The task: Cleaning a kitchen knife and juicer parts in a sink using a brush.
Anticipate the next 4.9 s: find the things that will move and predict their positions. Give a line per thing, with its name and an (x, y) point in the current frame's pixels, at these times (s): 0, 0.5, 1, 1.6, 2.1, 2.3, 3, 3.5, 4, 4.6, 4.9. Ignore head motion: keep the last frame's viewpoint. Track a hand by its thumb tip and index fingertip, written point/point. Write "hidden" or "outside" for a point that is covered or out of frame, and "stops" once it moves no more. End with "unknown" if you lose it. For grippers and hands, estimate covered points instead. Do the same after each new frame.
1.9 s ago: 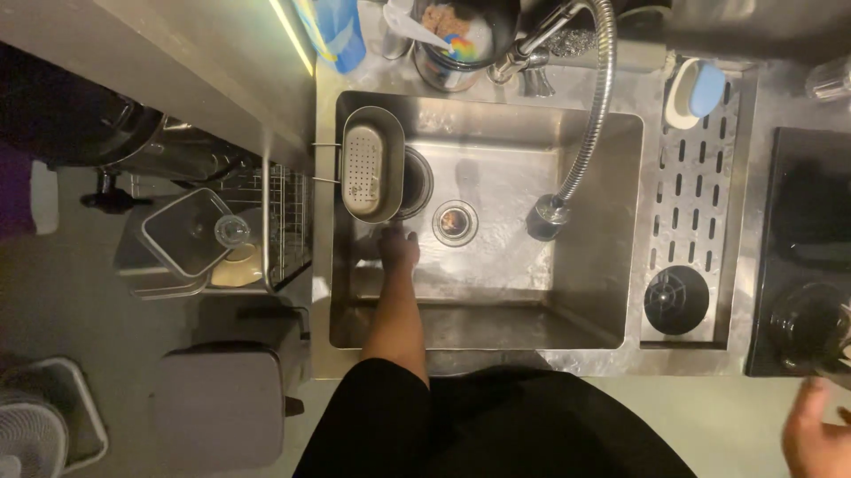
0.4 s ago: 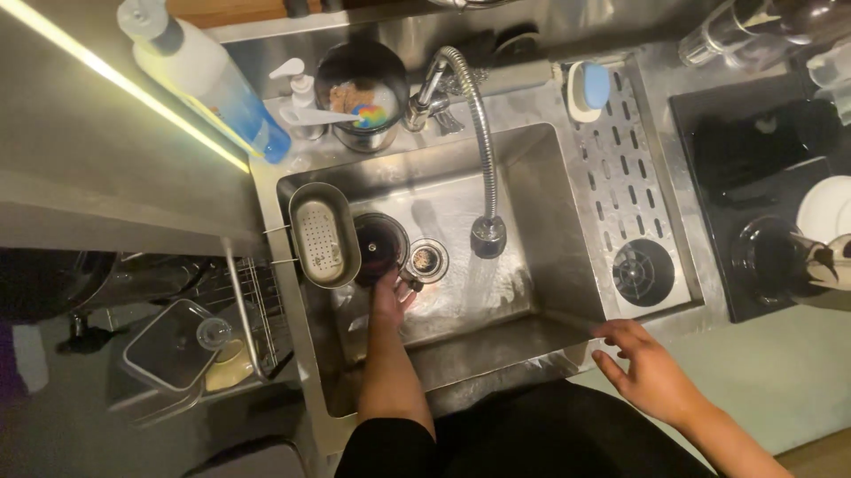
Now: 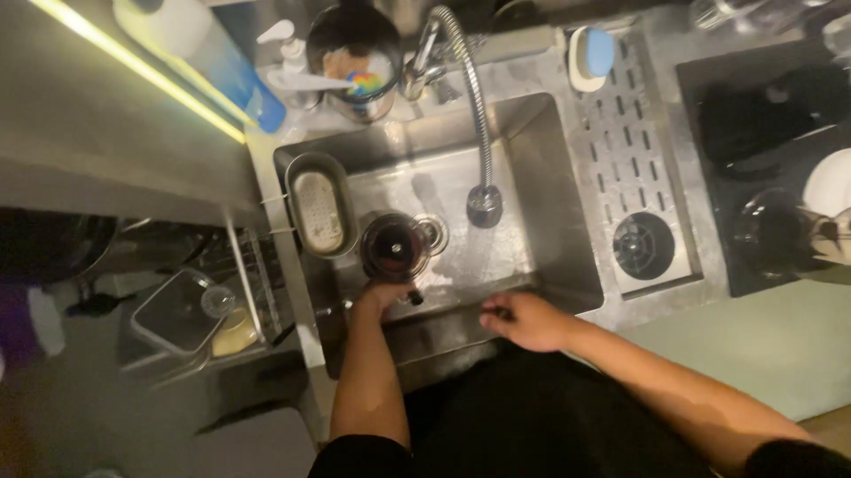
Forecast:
dark translucent juicer bowl: (395, 250) (376, 279) (385, 300) (411, 302) (418, 290) (380, 282) (375, 251) stops
black juicer auger: (396, 247) (400, 266) (404, 289) (441, 299) (452, 296) (468, 291) (486, 292) (459, 274) (475, 270) (482, 273) (470, 271)
metal mesh juicer strainer: (396, 248) (403, 265) (412, 286) (438, 291) (445, 287) (424, 278) (418, 227) stops
left hand: (412, 283)/(409, 274) (322, 393)/(308, 372) (364, 320)/(349, 302) (392, 329)/(385, 321) (402, 309)/(396, 305) (378, 314)/(365, 312) (396, 279)/(401, 287) (440, 256)/(442, 257) (447, 252)/(474, 271) (504, 286)/(469, 251) (489, 282)/(455, 246)
right hand: (484, 323)/(485, 310) (376, 290)/(389, 273) (404, 299)/(428, 284) (453, 318)/(473, 304) (461, 300)/(491, 313) (491, 306)/(516, 300) (511, 307)/(535, 328) (477, 280)/(483, 288) (509, 253)/(495, 252) (525, 271)/(514, 272) (502, 277)/(491, 276)

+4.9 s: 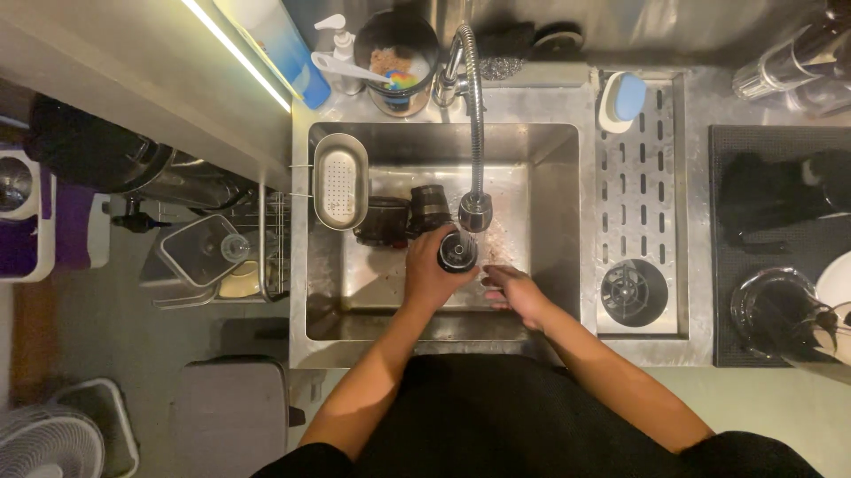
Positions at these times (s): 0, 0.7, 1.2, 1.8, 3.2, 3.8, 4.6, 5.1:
black juicer auger: (457, 251) (477, 260) (443, 270) (436, 272) (472, 258) (487, 267) (495, 265) (496, 250)
left hand: (473, 266)/(448, 225) (480, 256)/(442, 216) (455, 290)/(427, 254) (419, 266)/(407, 253) (489, 274)/(463, 236) (498, 288)/(484, 238) (463, 243)/(476, 245) (509, 264)/(489, 231)
right hand: (493, 269)/(485, 268) (519, 252)/(493, 261) (475, 238)/(464, 234) (486, 250)/(489, 232) (496, 270)/(481, 276) (511, 243)/(476, 252) (516, 265)/(516, 242) (517, 239)/(501, 236)

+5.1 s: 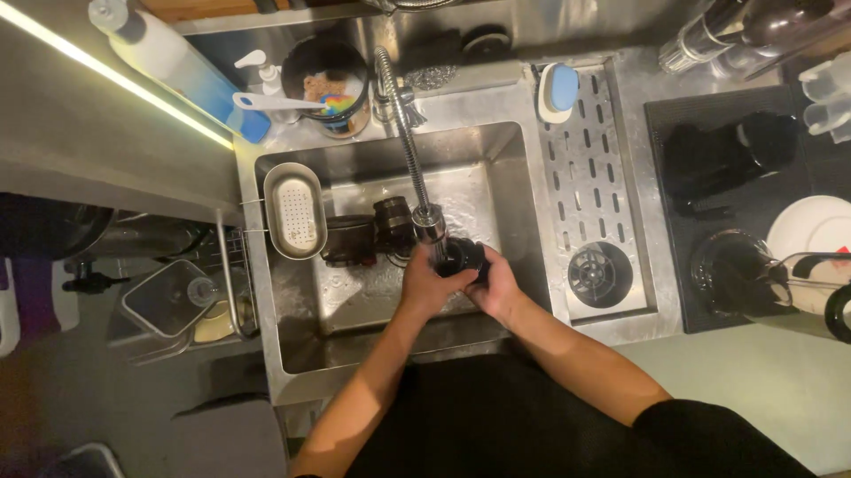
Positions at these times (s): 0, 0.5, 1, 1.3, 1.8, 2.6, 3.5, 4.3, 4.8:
black juicer auger: (461, 259) (492, 257) (712, 241) (719, 231) (719, 221) (708, 215) stops
metal mesh juicer strainer: (392, 220) (392, 220) (392, 220) (392, 220) (398, 222) (398, 227) (439, 256) (440, 274) (444, 283)
left hand: (471, 273)/(449, 242) (441, 295)/(413, 259) (396, 300)/(389, 282) (404, 308)/(396, 294) (407, 268)/(407, 250) (402, 227)/(398, 233) (426, 245)/(417, 246) (411, 267)/(420, 258) (418, 264)/(445, 281)
right hand: (480, 244)/(465, 244) (500, 247)/(510, 235) (721, 225)/(772, 245) (742, 215)/(777, 234) (759, 233)/(801, 232) (503, 299)/(495, 289) (484, 291)/(483, 286) (463, 255)/(464, 266) (480, 256)/(484, 256)

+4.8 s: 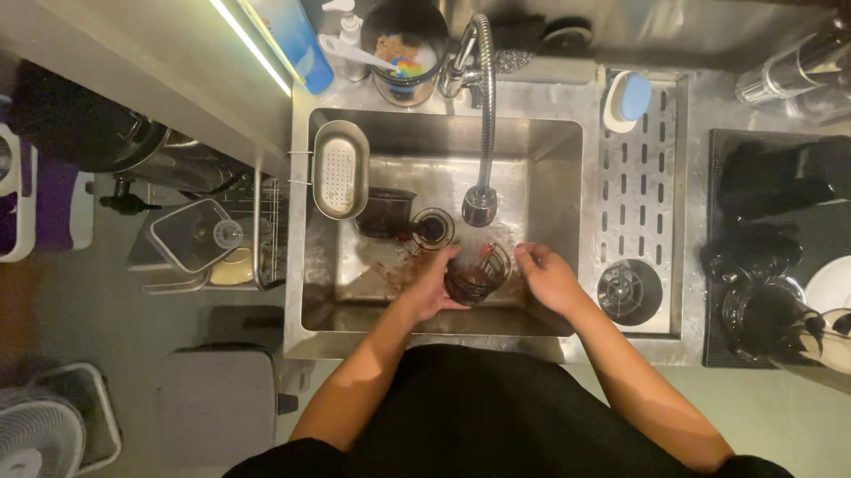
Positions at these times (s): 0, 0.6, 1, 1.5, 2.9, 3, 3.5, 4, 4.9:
metal mesh juicer strainer: (477, 272) (465, 235) (510, 225) (501, 245) (481, 244) (469, 243) (438, 243) (440, 232) (441, 219)
small black cleaning brush: hidden hidden hidden hidden (568, 142) (503, 207) (468, 222) (455, 246) (455, 243)
left hand: (454, 249)/(475, 270) (440, 237)/(444, 209) (491, 236)/(473, 204) (484, 247)/(480, 239) (456, 229)/(473, 228) (440, 233)/(456, 236) (425, 247)/(429, 234) (448, 252)/(452, 239) (429, 221)/(447, 217)
right hand: (520, 252)/(521, 253) (485, 274)/(478, 256) (521, 253)/(522, 244) (517, 248)/(510, 228) (583, 150)/(579, 134) (514, 211)/(510, 192) (484, 244)/(482, 240) (468, 265)/(457, 243) (471, 271)/(458, 244)

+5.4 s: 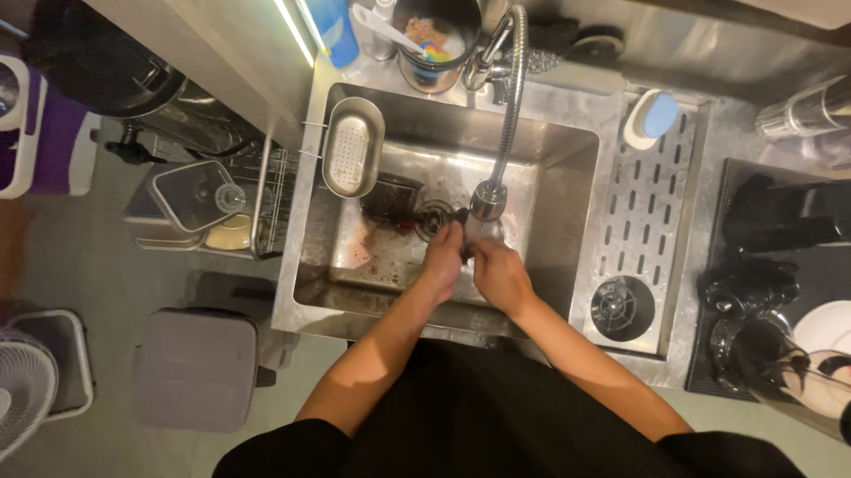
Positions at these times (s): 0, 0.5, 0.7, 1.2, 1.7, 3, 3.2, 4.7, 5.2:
metal mesh juicer strainer: (472, 234) (453, 232) (446, 225) (481, 233) (456, 242) (473, 237) (462, 232) (475, 224) (482, 236)
small black cleaning brush: (469, 242) (465, 250) (506, 257) (488, 251) (451, 241) (481, 224) (484, 222) hidden hidden
left hand: (455, 224)/(470, 229) (426, 223)/(446, 222) (418, 216)/(443, 214) (451, 215)/(478, 221) (442, 232)/(449, 244) (450, 221)/(471, 224) (425, 214)/(468, 220) (498, 224)/(497, 238) (479, 219)/(491, 232)
right hand: (476, 251)/(470, 246) (487, 286)/(474, 259) (513, 282)/(514, 259) (500, 287)/(492, 256) (463, 262)/(455, 242) (480, 250)/(475, 239) (491, 252)/(487, 230) unknown

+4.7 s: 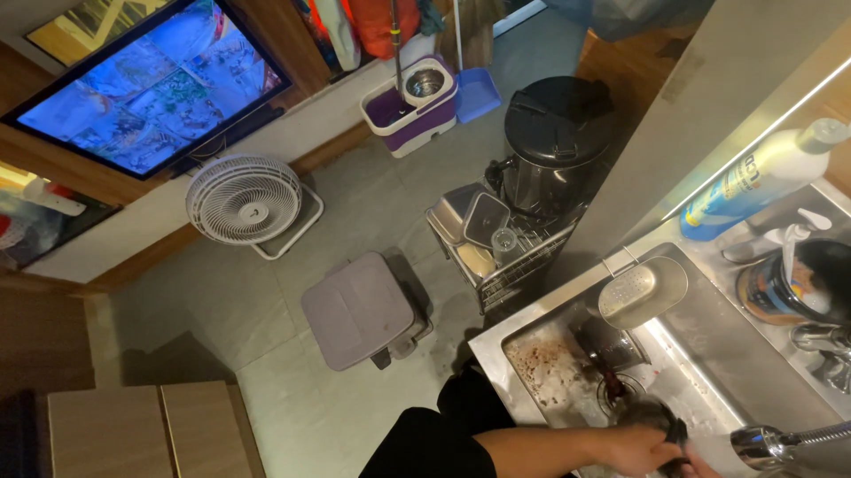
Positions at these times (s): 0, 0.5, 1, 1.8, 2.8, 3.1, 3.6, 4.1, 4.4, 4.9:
metal mesh juicer strainer: (652, 425) (655, 442) (642, 427) (649, 443) (633, 424) (631, 429) (637, 427) (637, 429) (630, 418) (624, 403)
small black cleaning brush: hidden hidden hidden outside (668, 470) (659, 439) (670, 451) (677, 457) (671, 448) (658, 439)
left hand: (680, 449)/(659, 457) (671, 428)/(663, 447) (663, 432)/(652, 448) (644, 396)/(662, 424) (625, 393)/(640, 416) (635, 428)/(631, 438) (635, 467)/(640, 462) (634, 455)/(632, 454) (628, 452)/(620, 447) (634, 431)/(629, 432)

